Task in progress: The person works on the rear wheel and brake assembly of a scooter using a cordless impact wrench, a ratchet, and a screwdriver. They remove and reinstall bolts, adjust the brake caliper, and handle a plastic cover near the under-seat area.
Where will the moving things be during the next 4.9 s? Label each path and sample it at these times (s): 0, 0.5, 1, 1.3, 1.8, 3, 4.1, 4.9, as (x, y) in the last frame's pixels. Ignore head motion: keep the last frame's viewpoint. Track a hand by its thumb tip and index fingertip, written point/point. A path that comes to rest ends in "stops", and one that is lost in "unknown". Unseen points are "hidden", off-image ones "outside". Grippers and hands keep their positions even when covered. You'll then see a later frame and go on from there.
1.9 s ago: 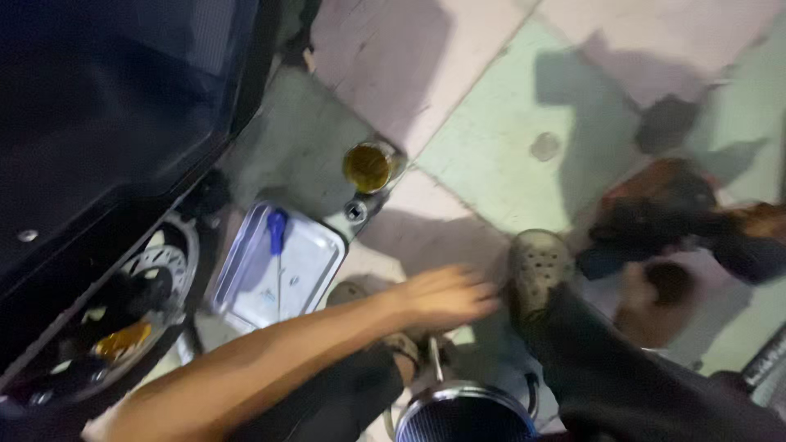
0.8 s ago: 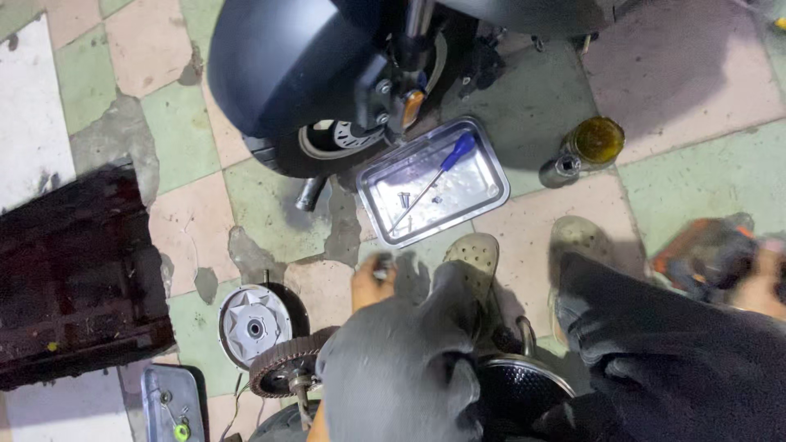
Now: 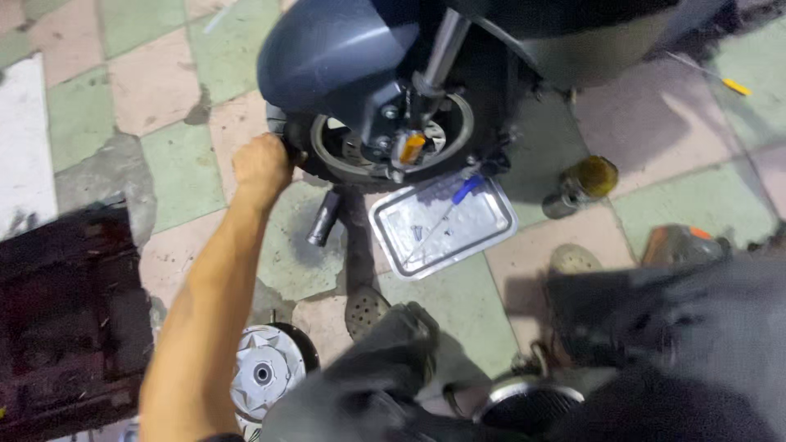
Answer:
blue-handled screwdriver: (456, 201) (456, 201) (456, 201) (458, 196) (340, 317) (421, 417) (468, 414) (414, 271)
black brake caliper: (494, 157) (464, 166) (486, 202) (505, 237) (496, 243) (496, 247) (488, 275) (489, 199)
left hand: (305, 157)/(271, 148) (315, 161)/(301, 165) (456, 210)/(446, 199) (460, 199)/(456, 190) (362, 310)/(351, 308) outside/(418, 433) (470, 438)/(467, 412) (412, 281)/(404, 274)
right hand: (689, 240)/(728, 246) (461, 132)/(485, 147) (488, 165)/(483, 191) (519, 196)/(483, 226) (506, 201)/(473, 234) (511, 213)/(476, 230) (488, 257)/(474, 262) (480, 160)/(504, 188)

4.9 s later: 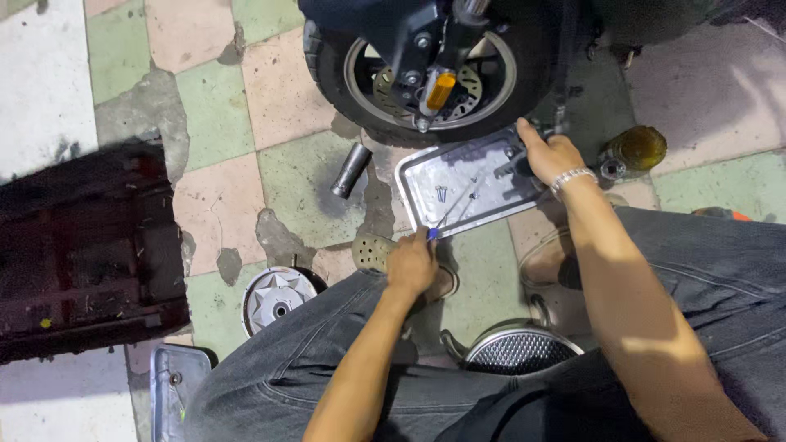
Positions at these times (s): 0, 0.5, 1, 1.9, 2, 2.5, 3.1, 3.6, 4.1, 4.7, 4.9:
blue-handled screwdriver: (436, 231) (436, 217) (437, 207) stops
black brake caliper: (523, 165) (503, 118) (517, 114) (510, 110) (507, 108) (504, 110) (506, 105) (514, 111) (513, 104) (497, 111) (491, 111)
left hand: (433, 242)/(425, 235) (424, 198)/(405, 183) (399, 101)/(373, 87) (396, 99)/(386, 99) (392, 98)/(386, 100) (390, 100)/(380, 100) (403, 79)/(381, 106) (408, 79)/(383, 115) (395, 80)/(406, 90) (440, 188)/(427, 175) (457, 187)/(446, 171)
right hand: (519, 122)/(541, 156) (512, 92)/(525, 101) (523, 90)/(535, 106) (535, 80)/(517, 102) (533, 80)/(516, 100) (518, 91)/(512, 104) (511, 85)/(519, 88) (532, 91)/(529, 97) (501, 98)/(503, 101) (514, 109)/(501, 106) (510, 110)/(499, 109)

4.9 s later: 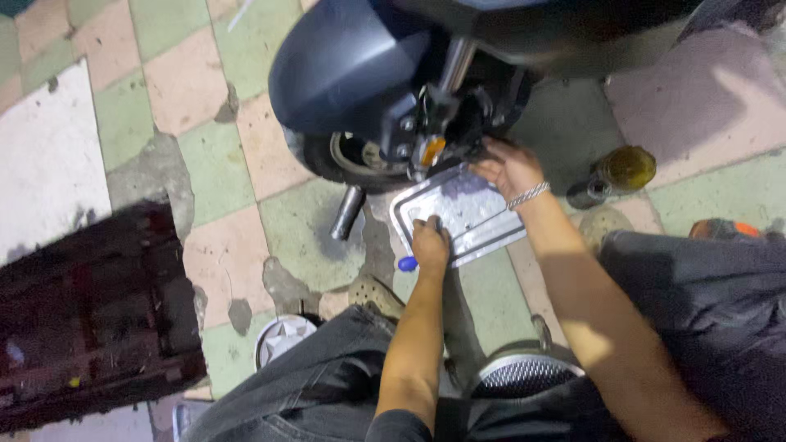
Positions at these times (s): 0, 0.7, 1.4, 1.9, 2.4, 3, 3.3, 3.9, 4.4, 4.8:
black brake caliper: (473, 141) (467, 137) (434, 125) (446, 128) (440, 135) (438, 140) (441, 139) (437, 134) stops
silver caliper bolt: (430, 221) (426, 183) (405, 163) (418, 168) (419, 166) (425, 165) (425, 162) hidden hidden hidden
left hand: (448, 218)/(436, 203) (436, 181)/(430, 173) (413, 160)/(408, 154) (418, 170)/(416, 167) (418, 165)/(413, 169) (420, 158)/(424, 167) (418, 154)/(427, 167) (411, 153)/(433, 163) (421, 148)/(422, 162) (426, 148)/(422, 161)
right hand: (490, 139)/(481, 138) (459, 130)/(472, 121) (446, 117)/(448, 133) (450, 123)/(450, 125) (447, 131)/(445, 140) (441, 132)/(443, 139) stops

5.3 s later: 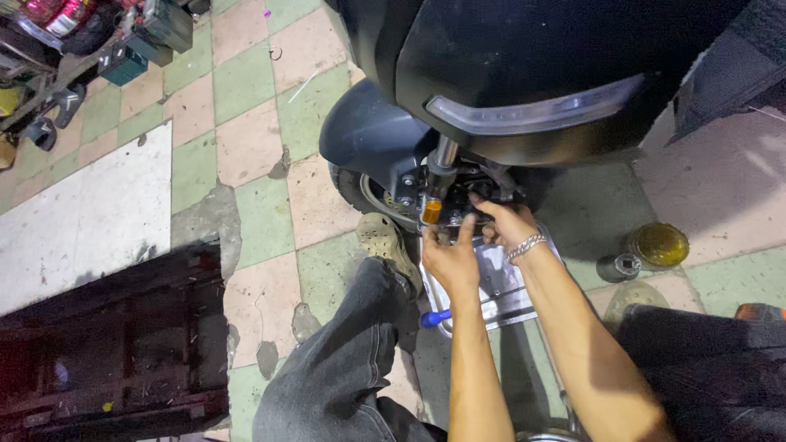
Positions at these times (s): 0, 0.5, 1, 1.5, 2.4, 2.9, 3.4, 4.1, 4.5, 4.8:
left hand: (457, 214)/(452, 229) (461, 216)/(452, 229) (453, 245)/(453, 238) (442, 234)/(443, 227) (450, 224)/(455, 225) (454, 227)/(447, 227) (454, 222)/(446, 228) (458, 225)/(454, 232) stops

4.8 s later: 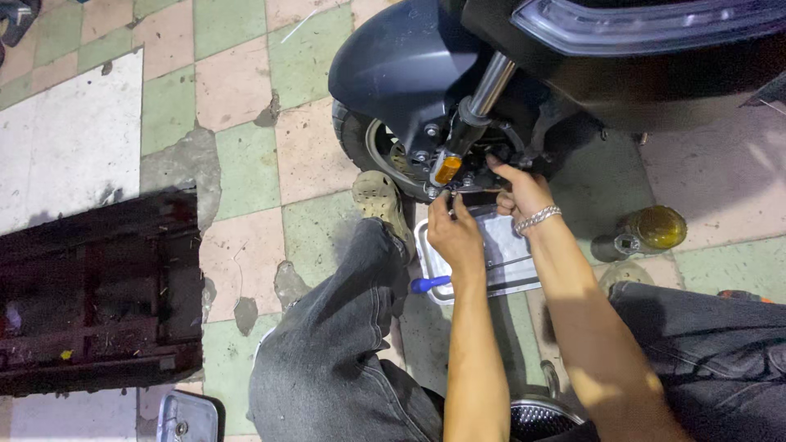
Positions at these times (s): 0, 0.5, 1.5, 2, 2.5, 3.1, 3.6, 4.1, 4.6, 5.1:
red and black cordless driver: hidden hidden hidden hidden outside outside outside (741, 441) (616, 389) (629, 401)
small silver screw: hidden hidden hidden hidden hidden hidden hidden (482, 253) (514, 240) (522, 232)
left hand: (456, 197)/(448, 197) (460, 195)/(449, 198) (455, 193)/(452, 200) (450, 194)/(460, 202) (440, 212)/(456, 208) (559, 214)/(556, 217) (482, 237)/(475, 240) (495, 256)/(485, 245) (493, 222)/(496, 221) (508, 221)/(520, 224)
right hand: (490, 160)/(500, 173) (491, 160)/(498, 173) (490, 161)/(498, 174) (491, 164)/(498, 180) (455, 247)/(491, 234) outside outside outside/(671, 431) (571, 393)/(557, 380) (577, 396)/(573, 377)

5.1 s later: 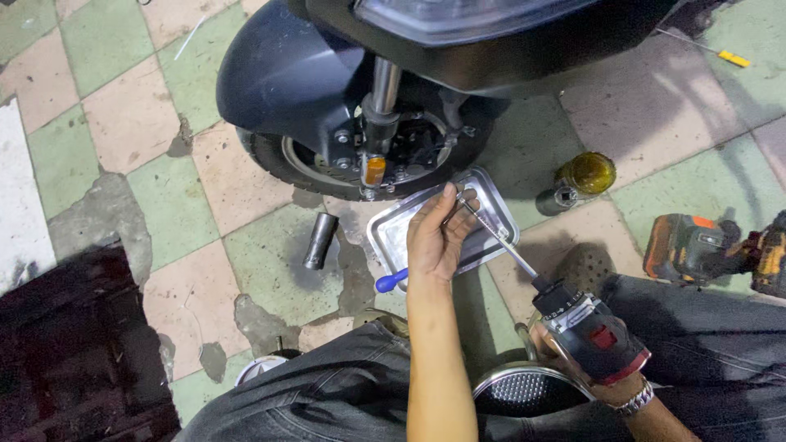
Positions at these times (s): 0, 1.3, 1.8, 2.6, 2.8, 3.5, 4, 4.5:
red and black cordless driver: (592, 334) (611, 298) (605, 294) (615, 286) (609, 283) stops
small silver screw: (462, 199) (494, 160) (487, 165) hidden hidden (498, 167) (501, 169) (501, 175)
left hand: (445, 191)/(458, 191) (451, 136)/(441, 123) (464, 130)/(454, 114) (474, 115)/(430, 95) (488, 71)/(467, 44) (443, 25)/outside (453, 41)/(453, 7) outside
right hand: (548, 341)/(540, 325) (560, 316)/(556, 300) (554, 311)/(556, 294) (560, 304)/(566, 286) stops

